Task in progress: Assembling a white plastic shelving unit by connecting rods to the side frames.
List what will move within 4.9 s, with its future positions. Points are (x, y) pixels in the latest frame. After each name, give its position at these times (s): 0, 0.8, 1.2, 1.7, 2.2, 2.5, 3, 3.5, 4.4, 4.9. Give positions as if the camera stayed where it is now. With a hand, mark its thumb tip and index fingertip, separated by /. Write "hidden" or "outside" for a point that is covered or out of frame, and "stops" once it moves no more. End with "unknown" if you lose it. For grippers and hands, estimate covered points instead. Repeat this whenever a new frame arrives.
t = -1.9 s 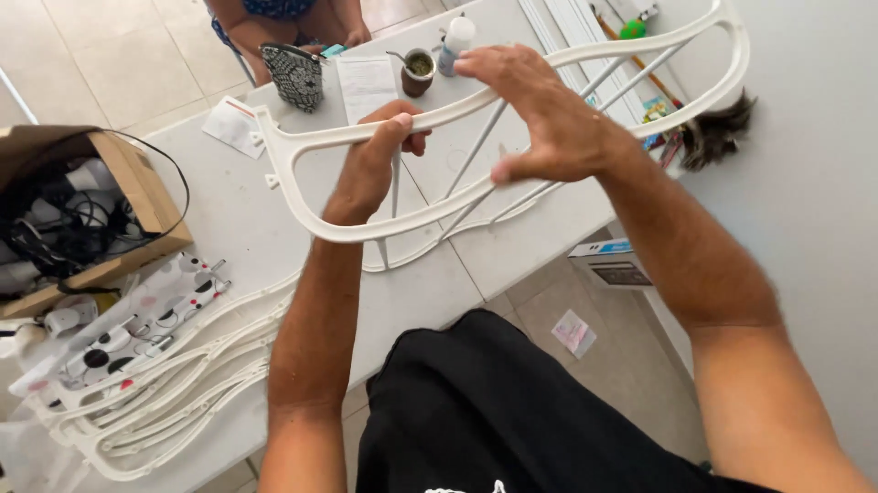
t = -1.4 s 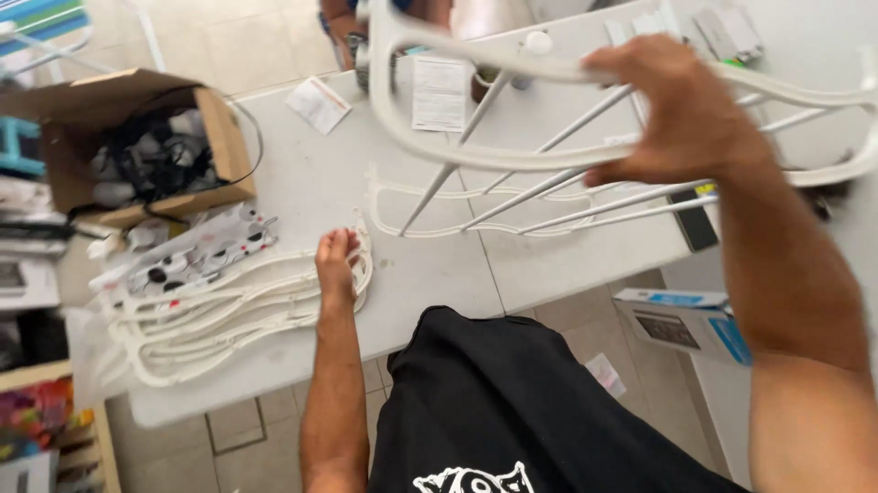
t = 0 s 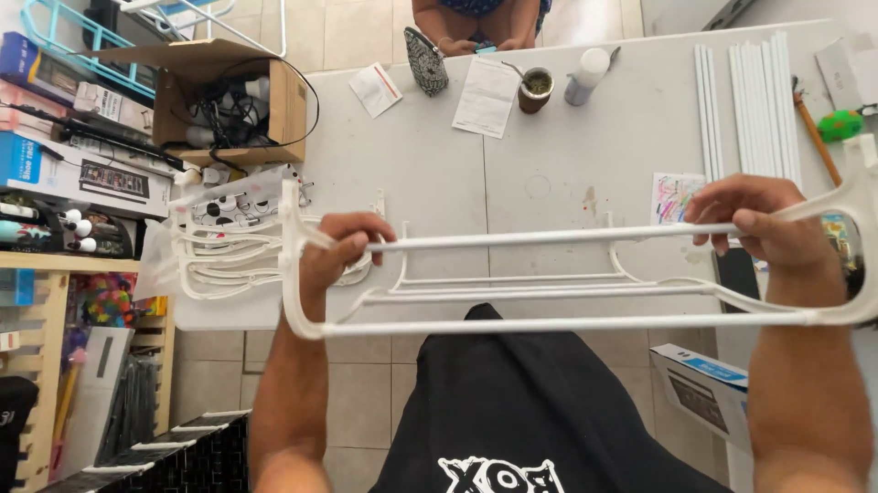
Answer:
white plastic rack with rods: (549, 281) (517, 264) (512, 244) (505, 230) (482, 221) (483, 221) (504, 230) (497, 226) (489, 222) (491, 220)
left hand: (367, 238)/(393, 239) (342, 206)/(375, 216) (331, 193)/(335, 162) (260, 228)/(316, 233) (258, 230)/(325, 230) (265, 225)/(332, 227) (329, 249)/(374, 250) (280, 256)/(323, 245) (295, 260)/(340, 258) (255, 240)/(329, 226)
right hand: (735, 218)/(699, 199) (705, 201)/(656, 207) (711, 165)/(681, 197) (742, 259)/(779, 210) (749, 215)/(686, 223) (737, 217)/(684, 225) (667, 238)/(625, 251) (712, 280)/(669, 269) (716, 259)/(658, 251) (711, 236)/(667, 241)

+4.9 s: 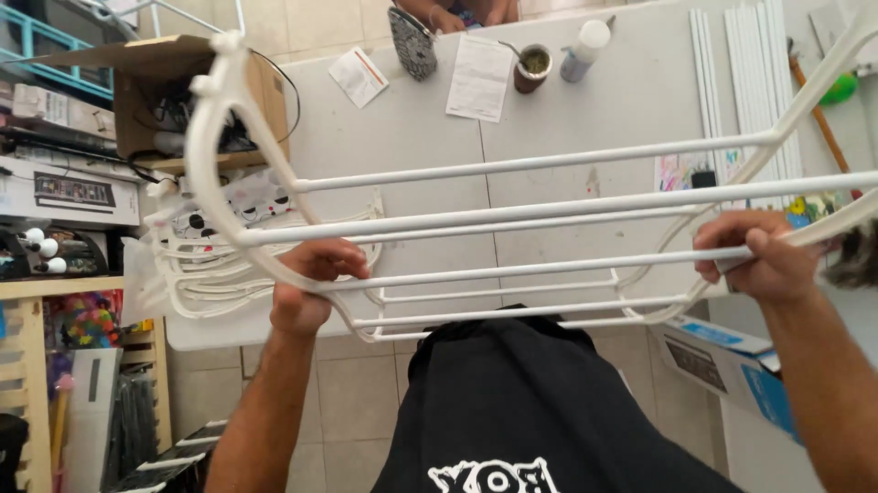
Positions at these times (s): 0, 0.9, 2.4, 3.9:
white plastic rack with rods: (528, 240) (515, 202) (527, 261) (513, 244)
left hand: (284, 293)/(352, 259) (298, 207)/(330, 213) (383, 277)/(402, 288) (169, 423)/(223, 303)
right hand: (754, 239)/(701, 241) (753, 132)/(682, 171) (620, 247)/(609, 260) (848, 237)/(800, 176)

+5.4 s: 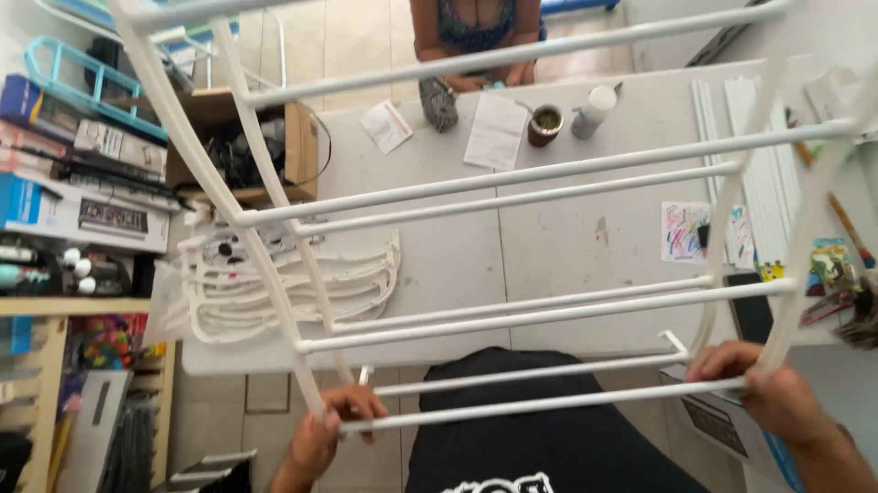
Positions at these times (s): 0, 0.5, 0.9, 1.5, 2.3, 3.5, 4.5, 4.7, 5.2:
white plastic rack with rods: (514, 233) (524, 222) (520, 206) (516, 188) (518, 177) (439, 262) outside outside outside
left hand: (334, 415)/(370, 422) (315, 425)/(358, 410) (199, 438)/(307, 365) (353, 310)/(364, 327) (308, 360)/(338, 356) (241, 438)/(285, 417) outside outside outside
right hand: (743, 367)/(706, 375) (812, 353)/(740, 354) (816, 312)/(779, 331) (819, 245)/(733, 219) (796, 296)/(749, 291) (608, 292)/(609, 298) (250, 410)/(263, 416) (203, 434)/(214, 431) (51, 413)/(47, 409)

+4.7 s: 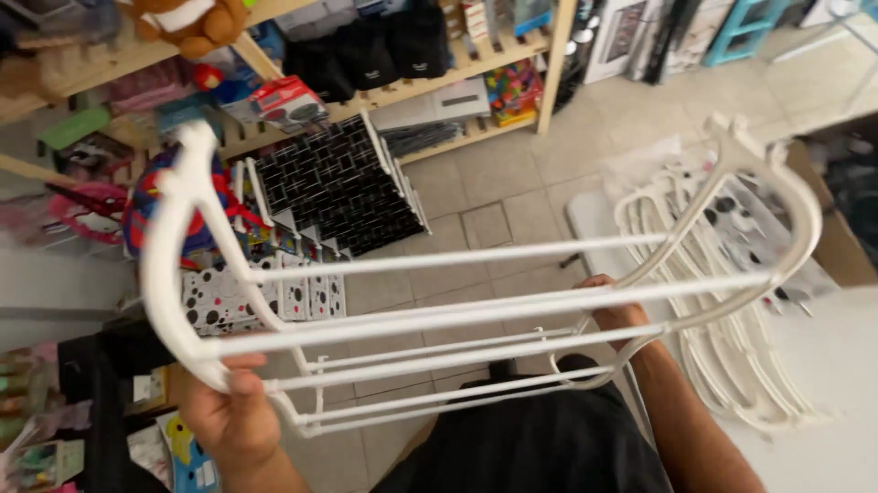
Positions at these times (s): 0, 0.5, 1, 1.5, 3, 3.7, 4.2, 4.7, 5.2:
white plastic rack with rods: (460, 322) (457, 161) (545, 24) (526, 101) (487, 137) (482, 125) (489, 126) (490, 130) (505, 159)
left hand: (247, 380)/(263, 364) (296, 183)/(302, 203) (420, 41)/(431, 71) (456, 123)/(464, 135) (410, 145)/(418, 155) (409, 128)/(412, 136) (412, 125)/(415, 132) (416, 116)/(409, 125) (435, 165)/(436, 169)
right hand: (591, 289)/(582, 289) (573, 137)/(566, 127) outside (588, 75)/(596, 69) (509, 142)/(516, 153) (502, 142)/(508, 153) stops

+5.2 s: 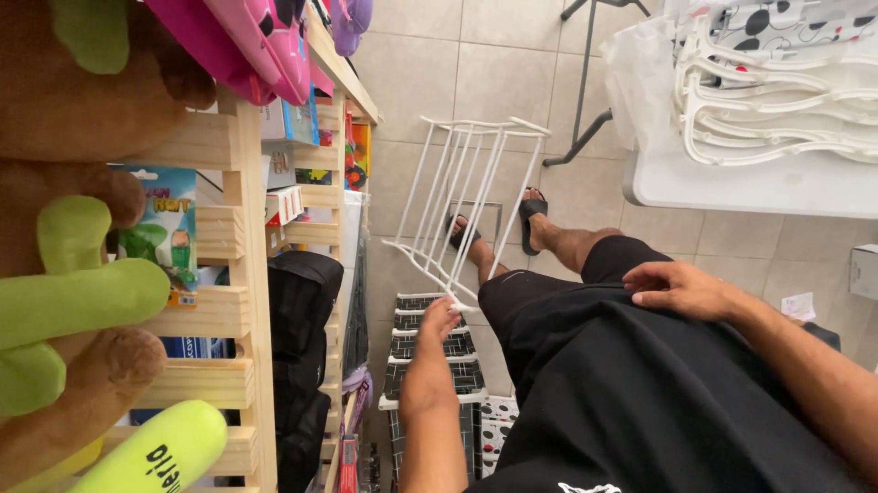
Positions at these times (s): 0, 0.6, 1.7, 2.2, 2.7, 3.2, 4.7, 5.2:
white plastic rack with rods: (464, 205) (474, 185) (487, 191) (573, 221) (565, 246) outside outside outside
left hand: (451, 298)/(448, 294) (462, 264)/(461, 263) (497, 232)/(486, 224) (488, 355)/(458, 351) (549, 484)/(533, 439) outside outside outside
right hand: (635, 298)/(622, 281) (640, 298)/(625, 281) (577, 266)/(565, 218) (648, 158)/(654, 179) unknown

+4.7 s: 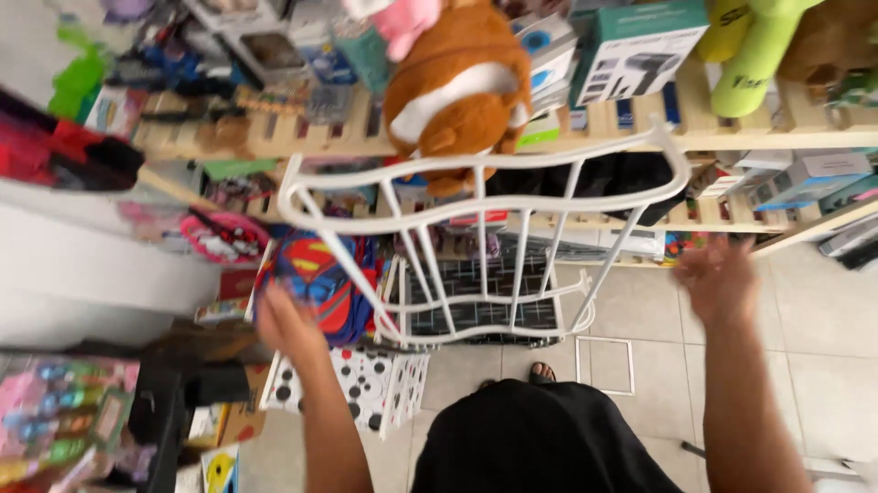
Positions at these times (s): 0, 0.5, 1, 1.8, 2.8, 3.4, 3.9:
left hand: (281, 291)/(294, 287) outside unknown
right hand: (686, 267)/(700, 279) (651, 351)/(645, 343) outside outside outside outside outside

